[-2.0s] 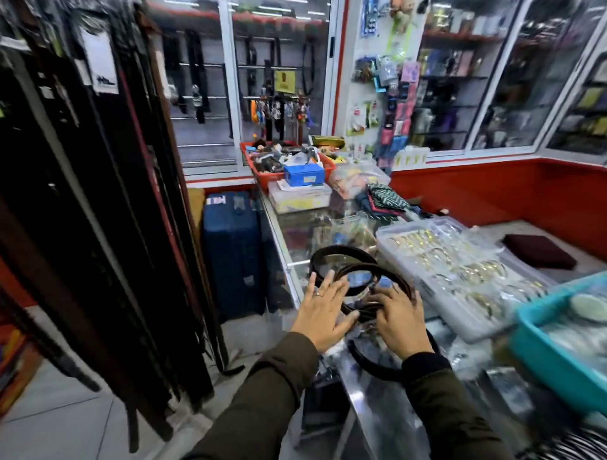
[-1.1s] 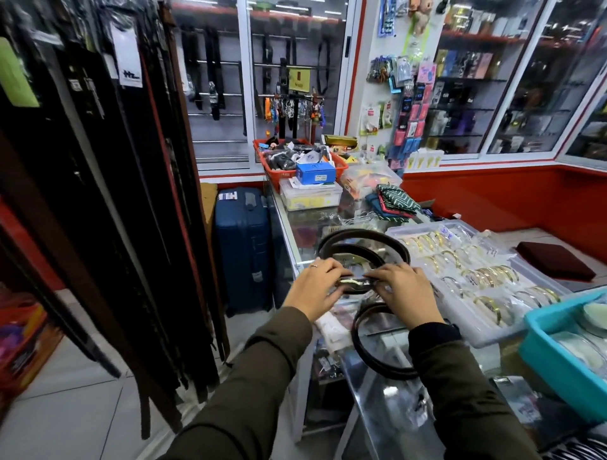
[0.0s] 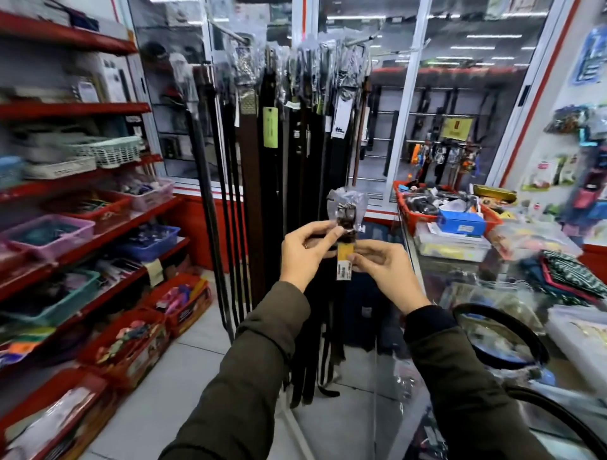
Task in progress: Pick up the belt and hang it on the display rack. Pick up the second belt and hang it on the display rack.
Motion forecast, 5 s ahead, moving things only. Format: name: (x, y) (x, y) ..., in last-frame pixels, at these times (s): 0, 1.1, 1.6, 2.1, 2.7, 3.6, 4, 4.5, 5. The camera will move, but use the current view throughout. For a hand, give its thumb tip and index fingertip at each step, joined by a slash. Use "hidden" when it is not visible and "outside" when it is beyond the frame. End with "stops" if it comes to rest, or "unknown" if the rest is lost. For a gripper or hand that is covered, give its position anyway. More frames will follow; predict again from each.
dark brown belt with yellow barcode tag: (340, 289) (238, 204) (239, 200) (254, 211) (248, 219) stops
dark brown belt with yellow and white tag: (550, 422) (550, 422) (550, 422) (550, 422) (550, 422) (557, 451) outside (453, 383) (360, 349)
left hand: (339, 232)/(339, 225) (209, 80)/(208, 77) (205, 74)/(207, 73) (226, 109)/(226, 102) (295, 238)/(289, 203) outside outside (424, 362)/(425, 340) (356, 315)/(349, 301)
right hand: (350, 258)/(349, 246) (226, 76)/(230, 73) (224, 69)/(227, 70) (248, 102)/(253, 91) (319, 235)/(335, 203) outside outside (451, 410)/(449, 396) (368, 343)/(367, 334)

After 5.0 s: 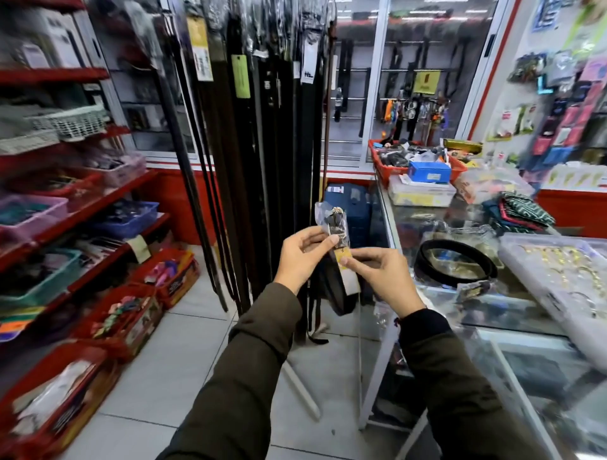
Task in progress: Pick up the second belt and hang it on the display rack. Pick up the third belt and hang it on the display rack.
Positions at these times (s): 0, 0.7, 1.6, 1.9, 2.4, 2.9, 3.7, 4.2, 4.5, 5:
dark brown belt with yellow and white tag: (337, 271) (248, 197) (207, 127) (200, 135) (192, 131) (210, 145) (224, 130) stops
black belt with orange tag: (455, 264) (455, 264) (455, 264) (455, 264) (455, 264) (455, 264) (455, 264) (455, 264) (455, 265) (418, 238)
left hand: (332, 242)/(325, 233) (235, 116)/(238, 111) (172, 8)/(177, 6) (173, 20)/(178, 23) (168, 11)/(177, 19) (186, 55)/(186, 45) (361, 215)/(355, 190) (466, 301)/(453, 267) (451, 287)/(450, 277) (401, 232)/(391, 215)
right hand: (342, 261)/(341, 254) (247, 111)/(249, 106) outside (187, 13)/(190, 14) (185, 5)/(190, 6) (217, 56)/(216, 50) (378, 218)/(387, 194) (473, 300)/(475, 275) (473, 296)/(468, 283) (423, 252)/(421, 243)

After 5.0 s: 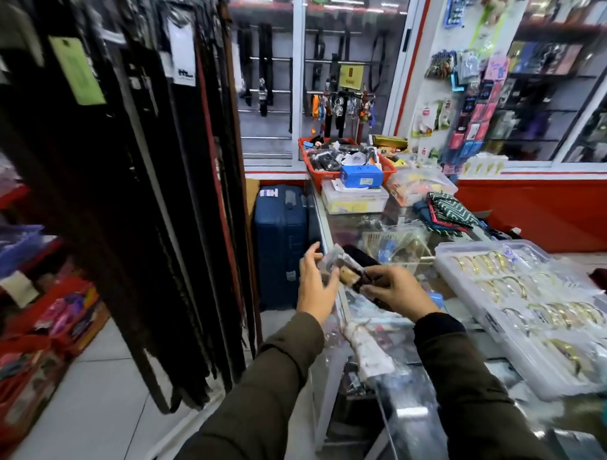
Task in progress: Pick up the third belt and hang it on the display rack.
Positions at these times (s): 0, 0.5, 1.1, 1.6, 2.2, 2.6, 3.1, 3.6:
black belt with orange tag: (355, 268) (297, 264) (233, 223) (233, 162) (236, 152) (227, 157) (214, 162) (214, 162)
left hand: (335, 268)/(323, 246) (283, 227)/(277, 220) (198, 117)/(204, 122) (190, 2)/outside outside/(202, 1) (186, 20)/outside (197, 52)/outside (111, 50)/outside
right hand: (362, 290)/(358, 278) (291, 239)/(294, 229) (228, 154)/(224, 141) (218, 44)/(212, 18) (228, 24)/(224, 20) (235, 42)/(234, 14) (207, 64)/(201, 6) (157, 70)/(146, 6)

